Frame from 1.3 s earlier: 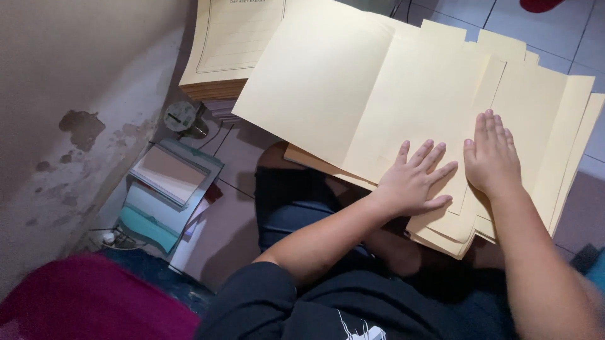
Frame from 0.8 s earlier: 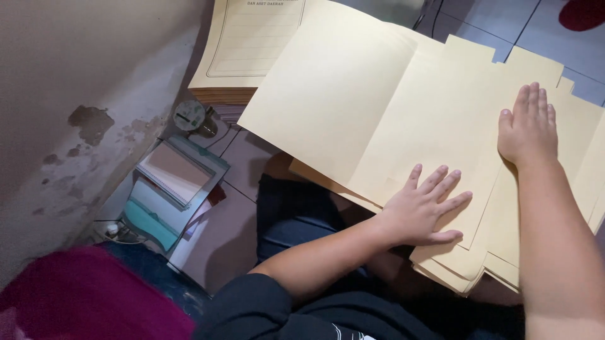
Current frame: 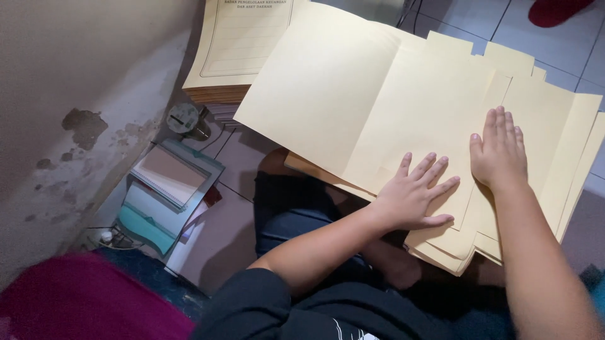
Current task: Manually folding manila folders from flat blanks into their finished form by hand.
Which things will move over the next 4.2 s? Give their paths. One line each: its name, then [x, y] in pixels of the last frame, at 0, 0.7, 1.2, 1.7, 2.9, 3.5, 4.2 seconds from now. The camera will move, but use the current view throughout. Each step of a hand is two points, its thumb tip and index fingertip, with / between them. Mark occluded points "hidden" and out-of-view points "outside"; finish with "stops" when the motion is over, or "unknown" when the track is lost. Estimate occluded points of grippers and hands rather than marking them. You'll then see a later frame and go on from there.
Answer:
manila folder: [380, 115] [379, 114] [378, 114] [462, 213] [443, 159] [448, 146] [452, 150]
left hand: [452, 221]/[459, 178] [452, 235]/[458, 178] [439, 204]/[460, 203] [411, 239]/[427, 228] [418, 195]/[420, 164] [417, 139]/[401, 105] [401, 122]/[382, 92]
right hand: [477, 135]/[494, 111] [475, 129]/[493, 105] [553, 230]/[541, 209] unknown

